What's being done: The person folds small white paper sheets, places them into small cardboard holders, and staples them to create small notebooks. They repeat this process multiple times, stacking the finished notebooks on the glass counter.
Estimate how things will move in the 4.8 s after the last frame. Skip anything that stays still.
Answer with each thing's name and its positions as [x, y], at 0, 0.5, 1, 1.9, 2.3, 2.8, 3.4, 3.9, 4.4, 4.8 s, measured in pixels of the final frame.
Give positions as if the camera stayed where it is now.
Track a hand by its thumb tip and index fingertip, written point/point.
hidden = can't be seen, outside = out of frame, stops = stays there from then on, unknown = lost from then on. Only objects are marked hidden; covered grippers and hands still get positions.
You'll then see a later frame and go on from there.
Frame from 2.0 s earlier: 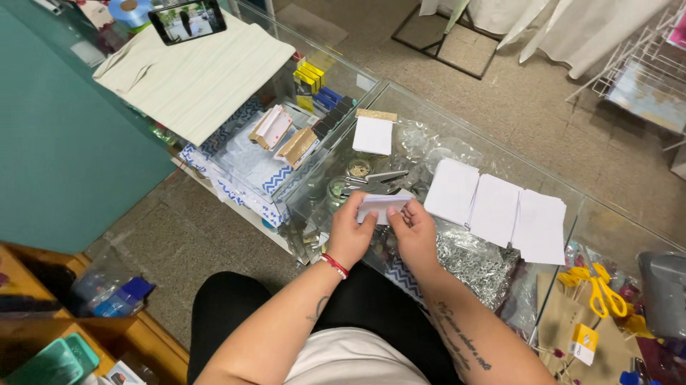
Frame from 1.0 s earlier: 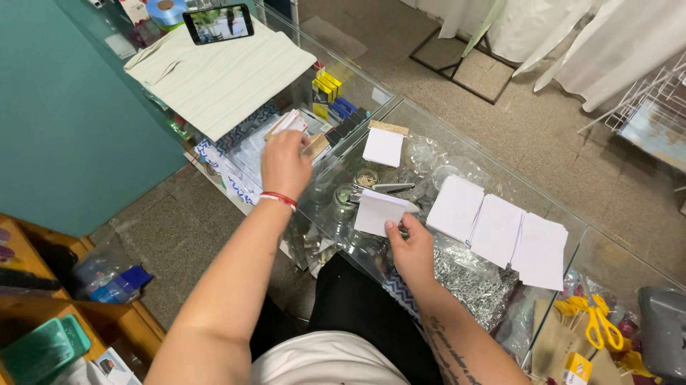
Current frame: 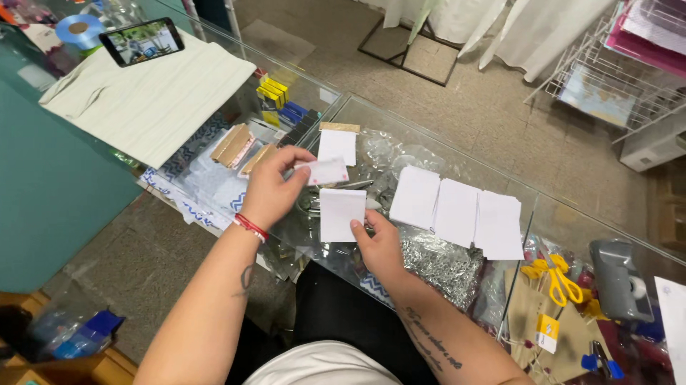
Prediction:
small stack of white paper sheets: [342, 215] [346, 226] [348, 228] [348, 229] [347, 227] [348, 229] [350, 232] [350, 233] [344, 219] [345, 217]
pink-dotted cardboard holder: [324, 171] [348, 198] [348, 203] [343, 200] [340, 200] [346, 203] [348, 202] [346, 204] [327, 200] [327, 205]
left hand: [306, 170]/[314, 159] [329, 192]/[334, 189] [331, 199]/[336, 196] [327, 199]/[330, 193] [326, 197]/[332, 196] [335, 201]/[333, 198] [342, 209]/[335, 201] [344, 210]/[336, 203] [324, 200]/[327, 196] [327, 201]/[332, 198]
right hand: [354, 221]/[350, 217] [356, 220]/[350, 215] [358, 222]/[350, 216] [357, 223]/[352, 206] [357, 222]/[354, 204] [355, 225]/[351, 206] [356, 225]/[352, 207] [356, 226]/[351, 208] [352, 221]/[361, 199] [352, 222]/[353, 217]

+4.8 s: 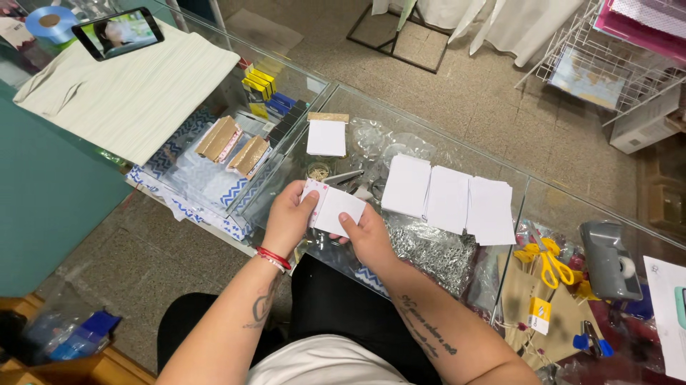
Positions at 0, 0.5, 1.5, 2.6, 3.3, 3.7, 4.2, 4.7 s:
small stack of white paper sheets: [334, 210] [336, 207] [346, 182] [275, 146] [272, 149] [282, 151] [289, 158] [288, 161]
pink-dotted cardboard holder: [314, 198] [314, 201] [337, 204] [288, 171] [290, 171] [301, 174] [308, 180] [307, 183]
black and silver stapler: [343, 179] [343, 179] [343, 179] [343, 179] [311, 201] [320, 199] [325, 200] [328, 202]
left hand: [315, 194]/[320, 190] [315, 196]/[320, 190] [328, 205]/[327, 198] [283, 175]/[281, 171] [287, 176]/[285, 171] [295, 178]/[294, 174] [301, 184]/[300, 179] [303, 189]/[301, 183]
right hand: [342, 213]/[343, 209] [347, 208]/[347, 208] [351, 208]/[347, 203] [322, 211]/[337, 177] [314, 217]/[328, 197] [315, 216]/[335, 195] [321, 212]/[338, 207] [333, 213]/[345, 208]

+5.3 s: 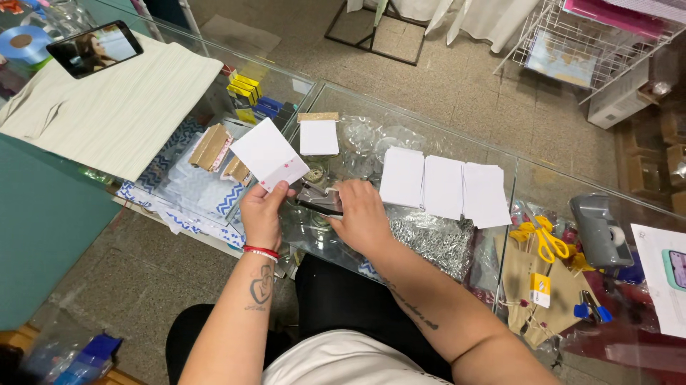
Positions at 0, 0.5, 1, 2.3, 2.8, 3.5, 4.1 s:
small stack of white paper sheets: [268, 153] [278, 153] [299, 164] [313, 134] stops
pink-dotted cardboard holder: [285, 174] [287, 178] [281, 182] [314, 115] stops
black and silver stapler: [319, 200] [315, 206] [313, 207] [322, 205] [330, 208] [316, 179] [311, 183]
left hand: [285, 182]/[282, 179] [288, 183]/[281, 177] [281, 189]/[276, 180] [283, 183]/[278, 169] [319, 207]/[317, 191] [317, 192]/[301, 173] [364, 206]/[369, 209]
right hand: [329, 218]/[336, 193] [313, 228]/[332, 194] [310, 226]/[331, 193] [322, 139]/[327, 128] [342, 174]/[342, 158] [400, 203]/[398, 189] [401, 199]/[396, 190]

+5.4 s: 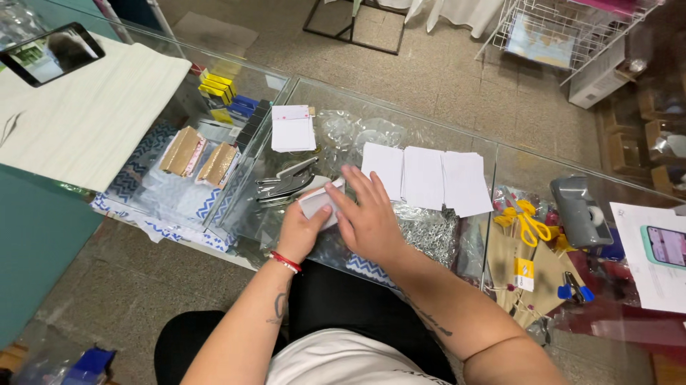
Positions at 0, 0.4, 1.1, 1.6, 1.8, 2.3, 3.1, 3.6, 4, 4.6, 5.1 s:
small stack of white paper sheets: [320, 201] [324, 214] [322, 212] [321, 209] [322, 211] [323, 207] [322, 204] stops
left hand: [332, 207]/[333, 191] [339, 214]/[341, 201] [338, 212]/[340, 204] [336, 211]/[337, 203] [337, 212]/[337, 204] [337, 215]/[337, 203] [323, 207]/[321, 198] [320, 206]/[312, 194] [317, 205]/[314, 197] [306, 205]/[301, 191] [306, 210]/[305, 195]
right hand: [338, 210]/[325, 184] [340, 211]/[334, 205] [337, 209]/[335, 203] [339, 204]/[328, 194] [338, 206]/[324, 191] [334, 210]/[316, 191] [336, 202]/[334, 202] [339, 205]/[330, 195] stops

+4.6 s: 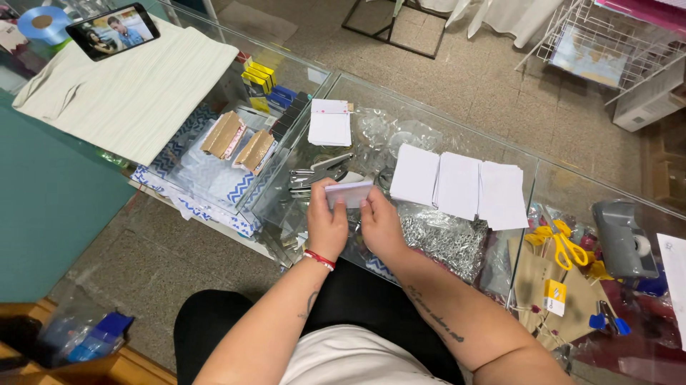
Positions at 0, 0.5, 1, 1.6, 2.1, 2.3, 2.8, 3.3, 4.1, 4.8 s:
small stack of white paper sheets: [348, 194] [351, 196] [349, 191] [349, 190] [350, 204] [351, 206] [351, 207] [355, 183] stops
gold cardboard holder: [254, 151] [254, 151] [257, 145] [287, 133] [344, 176] [347, 178] [349, 178] [328, 176] [338, 198] [339, 200]
left hand: [338, 200]/[335, 185] [338, 204]/[338, 189] [263, 161]/[242, 141] [291, 149]/[279, 127] [336, 189]/[340, 167] [342, 190]/[343, 169] [340, 188]/[332, 186] [334, 179]/[329, 182] [343, 197]/[339, 191] [344, 194]/[341, 191]
right hand: [364, 199]/[357, 197] [365, 198]/[359, 196] [368, 196]/[358, 188] [368, 196]/[357, 184] [366, 198]/[353, 190] [367, 198]/[354, 191] [365, 200]/[352, 191] [367, 190]/[365, 177] [355, 196]/[355, 203] [366, 191]/[359, 208]

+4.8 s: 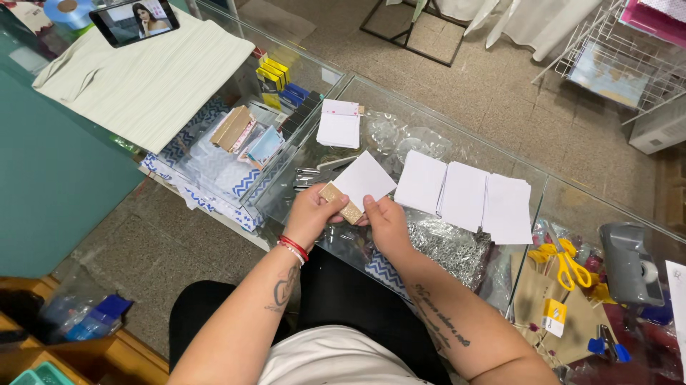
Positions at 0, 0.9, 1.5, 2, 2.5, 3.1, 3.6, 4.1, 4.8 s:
black and silver stapler: [320, 173] [318, 183] [317, 190] [321, 200] [328, 196] [317, 201] [314, 202] [320, 206] [318, 210]
small stack of white paper sheets: [362, 183] [318, 164] [284, 147] [290, 155] [290, 161] [293, 146] [305, 158] [315, 161] [319, 193]
gold cardboard holder: [342, 203] [334, 187] [307, 166] [319, 168] [322, 170] [310, 174] [302, 180] [301, 187] [291, 198]
left hand: [348, 198]/[345, 194] [325, 187]/[325, 180] [292, 171]/[296, 165] [302, 176]/[301, 170] [306, 181]/[307, 174] [297, 176]/[294, 170] [293, 176]/[290, 169] [297, 175]/[295, 165] [297, 189]/[296, 170]
right hand: [370, 196]/[362, 213] [366, 197]/[367, 183] [316, 197]/[333, 167] [324, 209]/[340, 192] [328, 204]/[349, 195] [320, 210]/[338, 188] [323, 212]/[343, 184] [323, 209]/[345, 184] [366, 204]/[356, 164]

